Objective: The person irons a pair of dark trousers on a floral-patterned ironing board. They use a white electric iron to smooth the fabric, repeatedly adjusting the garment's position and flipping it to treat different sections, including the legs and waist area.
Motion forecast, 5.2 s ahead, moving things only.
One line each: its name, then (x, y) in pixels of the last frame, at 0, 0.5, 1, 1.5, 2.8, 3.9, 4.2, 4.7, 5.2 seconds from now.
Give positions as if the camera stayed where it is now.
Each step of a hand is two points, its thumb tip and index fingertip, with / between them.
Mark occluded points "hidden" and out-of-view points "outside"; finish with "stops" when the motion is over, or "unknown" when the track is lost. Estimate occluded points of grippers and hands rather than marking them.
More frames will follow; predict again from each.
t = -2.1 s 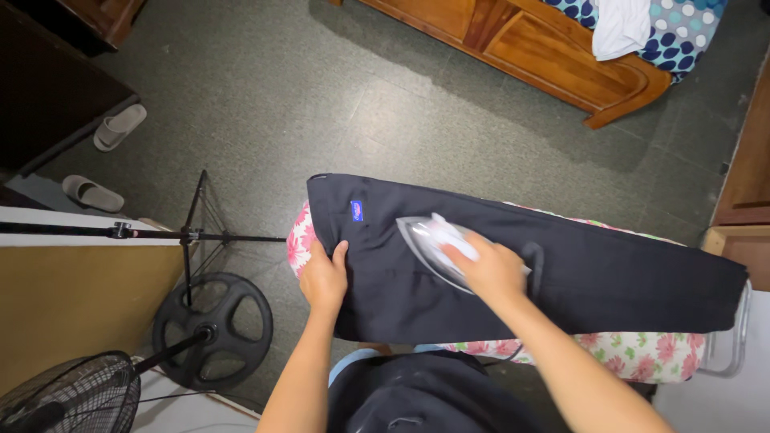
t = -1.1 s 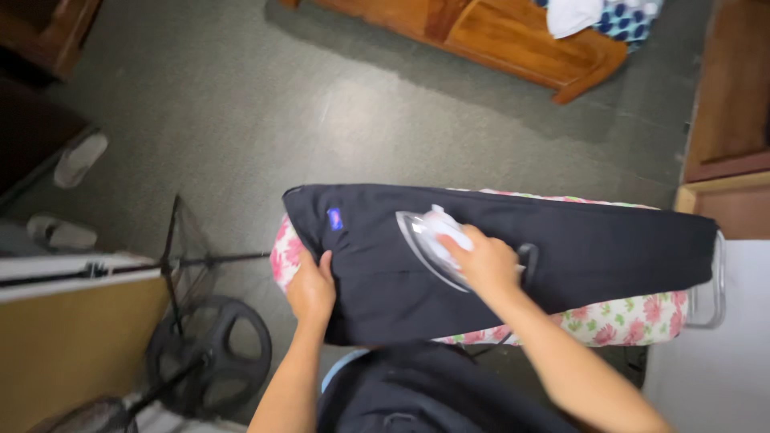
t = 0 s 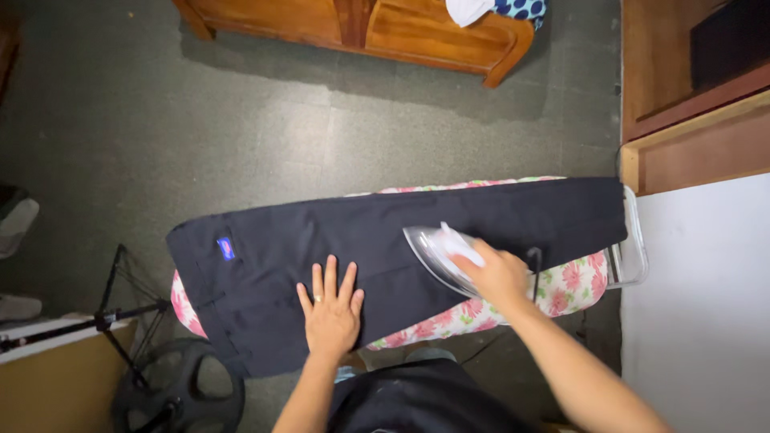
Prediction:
white electric iron: (451, 257) (472, 243) (544, 279) (542, 285) (662, 252) (648, 240) stops
dark trousers: (379, 265) (379, 265) (391, 257) (393, 257) (402, 256) (429, 256) (422, 257) (391, 257) (363, 273)
left hand: (362, 291)/(352, 262) (359, 293)/(348, 264) (410, 333)/(414, 293) (335, 333)/(356, 293) (396, 329)/(407, 288) (491, 259)/(467, 234) (382, 239)/(343, 205) (393, 258)/(353, 252) (299, 290)/(283, 289)
right hand: (453, 258)/(470, 249) (473, 230)/(490, 241) (556, 266)/(567, 284) (549, 288)/(565, 286) (670, 228)/(672, 252) (594, 230)/(606, 235) (520, 264)/(530, 261) (572, 241)/(581, 248) (546, 270)/(561, 266)

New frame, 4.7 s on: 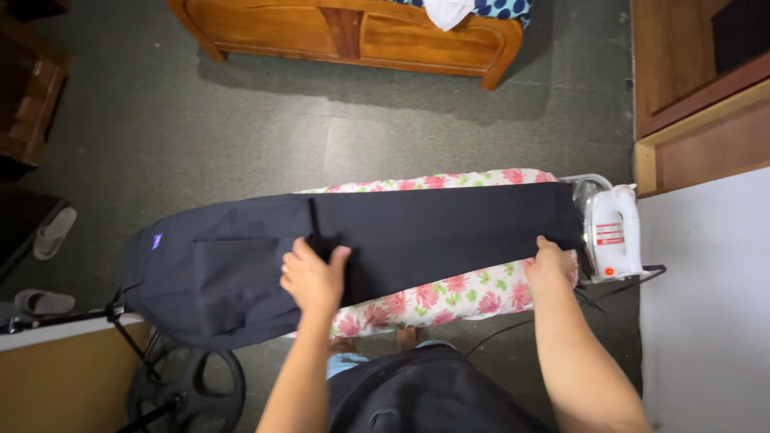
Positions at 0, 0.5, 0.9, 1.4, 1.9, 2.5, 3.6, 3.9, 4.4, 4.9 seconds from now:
white electric iron: (611, 232) (611, 232) (618, 234) (553, 247) (538, 261) (548, 252) (494, 246) (478, 248) (466, 248) (393, 243)
dark trousers: (343, 250) (321, 266) (333, 265) (320, 266) stops
left hand: (335, 249)/(295, 243) (256, 280)/(240, 278) (328, 287)/(319, 251) (330, 291)/(320, 250) (332, 289)/(321, 247) (329, 294)/(318, 252) (326, 293)/(314, 250) (322, 293)/(311, 249) (318, 296)/(306, 253) (318, 297)/(303, 253)
right hand: (537, 235)/(550, 243) (512, 265)/(530, 262) (621, 226)/(646, 218) (555, 240)/(580, 245) (538, 250)/(560, 242) (550, 234)/(568, 239) (501, 249)/(518, 240) (485, 253)/(501, 240) (475, 251)/(482, 228) (395, 246)/(411, 237)

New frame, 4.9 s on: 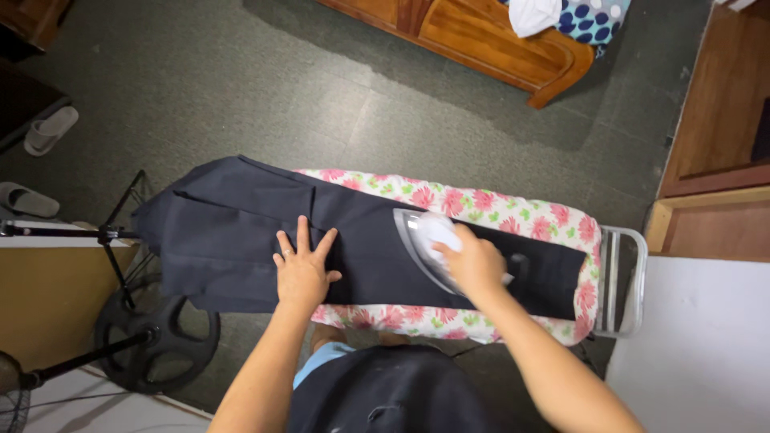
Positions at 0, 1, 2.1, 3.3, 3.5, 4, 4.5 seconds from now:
white electric iron: (436, 247) (447, 272) (532, 283) (379, 233) (432, 268) (618, 302) (627, 290)
left hand: (337, 277)/(334, 229) (313, 276)/(323, 230) (313, 277)/(323, 228) (315, 278)/(303, 231) (313, 274)/(304, 228) (314, 273)/(303, 227) (298, 266)/(311, 227)
right hand: (433, 249)/(450, 244) (453, 278)/(454, 260) (528, 281)/(551, 279) (384, 240)/(395, 223) (436, 276)/(451, 259) (616, 279)/(635, 290) (632, 271)/(646, 281)

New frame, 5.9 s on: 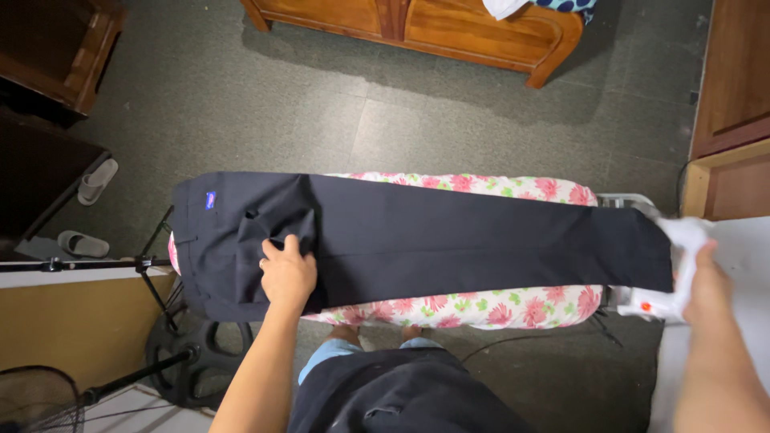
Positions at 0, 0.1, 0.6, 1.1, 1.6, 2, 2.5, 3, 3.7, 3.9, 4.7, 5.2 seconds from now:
white electric iron: (669, 267) (698, 283) (364, 242) (315, 230) (320, 221) (363, 240) (369, 263) (372, 273) (314, 210) (358, 248) (397, 230) (436, 240)
dark trousers: (391, 244) (389, 240) (355, 243) (338, 244) (340, 241) (336, 245) (344, 245) (347, 244) (348, 245) (342, 240) (346, 245) (349, 244)
left hand: (315, 253)/(291, 241) (291, 246)/(273, 240) (287, 262)/(267, 263) (279, 266)/(266, 266) (280, 265)/(269, 261) (278, 265)/(267, 261) (276, 263)/(266, 260) (283, 256)/(269, 250) (280, 253)/(264, 247) stops
right hand: (708, 238)/(683, 247) (718, 260)/(719, 269) (370, 244)/(388, 229) (313, 228)/(332, 220) (322, 220)/(339, 214) (360, 229)/(378, 227) (379, 276)/(374, 261) (382, 284)/(377, 269) (316, 216)/(330, 207) (359, 252)/(371, 235) (404, 232)/(418, 222) (441, 243)/(454, 232)

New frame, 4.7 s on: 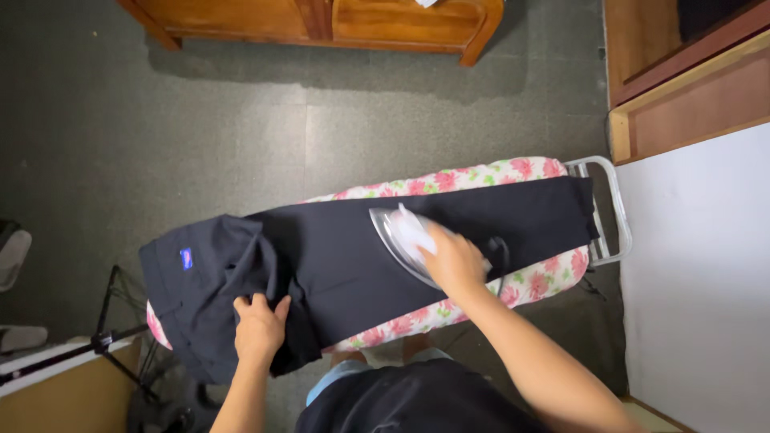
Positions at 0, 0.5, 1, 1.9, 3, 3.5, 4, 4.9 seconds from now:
white electric iron: (409, 243) (448, 243) (488, 255) (643, 250) (619, 233) (622, 215) stops
dark trousers: (349, 267) (351, 265) (347, 269) (413, 262) (339, 278) (369, 275) (357, 273) (293, 218)
left hand: (287, 295)/(262, 295) (285, 294)/(259, 295) (284, 295)/(257, 298) (490, 231)/(484, 212) (255, 344)/(279, 318) (306, 300)/(315, 286) (218, 252)/(232, 211) outside
right hand: (417, 243)/(428, 229) (455, 245)/(464, 230) (491, 245)/(507, 244) (649, 235)/(659, 248) (619, 217)/(634, 225) (527, 247)/(531, 221) (556, 224)/(555, 204) (671, 152)/(657, 139)

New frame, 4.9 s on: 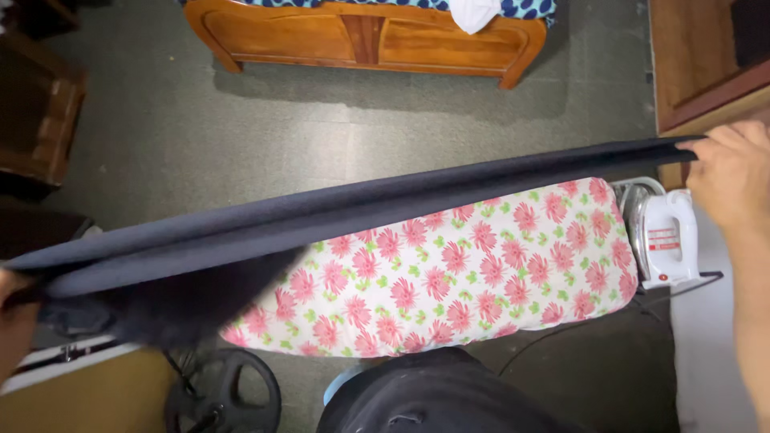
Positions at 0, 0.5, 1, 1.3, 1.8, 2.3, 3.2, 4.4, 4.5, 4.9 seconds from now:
white electric iron: (664, 238) (664, 238) (664, 238) (664, 238) (643, 232) (616, 251) (592, 262) (513, 251) (512, 246) (502, 248)
dark trousers: (319, 226) (383, 258) (366, 269) (369, 268) (371, 261) (367, 269) (366, 266) (362, 277) (359, 276) (365, 270)
left hand: (78, 312)/(65, 301) (213, 391)/(205, 376) (224, 340)/(201, 364) (308, 271)/(281, 257) (314, 278)/(301, 242) (458, 291)/(456, 245) (455, 290)/(453, 245) (407, 286)/(381, 246) (400, 289)/(375, 249) (332, 312)/(302, 300)
right hand: (705, 171)/(689, 157) (605, 266)/(605, 255) (588, 242)/(597, 248) (551, 227)/(562, 229) (658, 225)/(697, 219) (625, 236)/(644, 243) (600, 244)/(616, 257) (521, 247)/(541, 244) (517, 240)/(538, 242) (506, 247)/(525, 241)

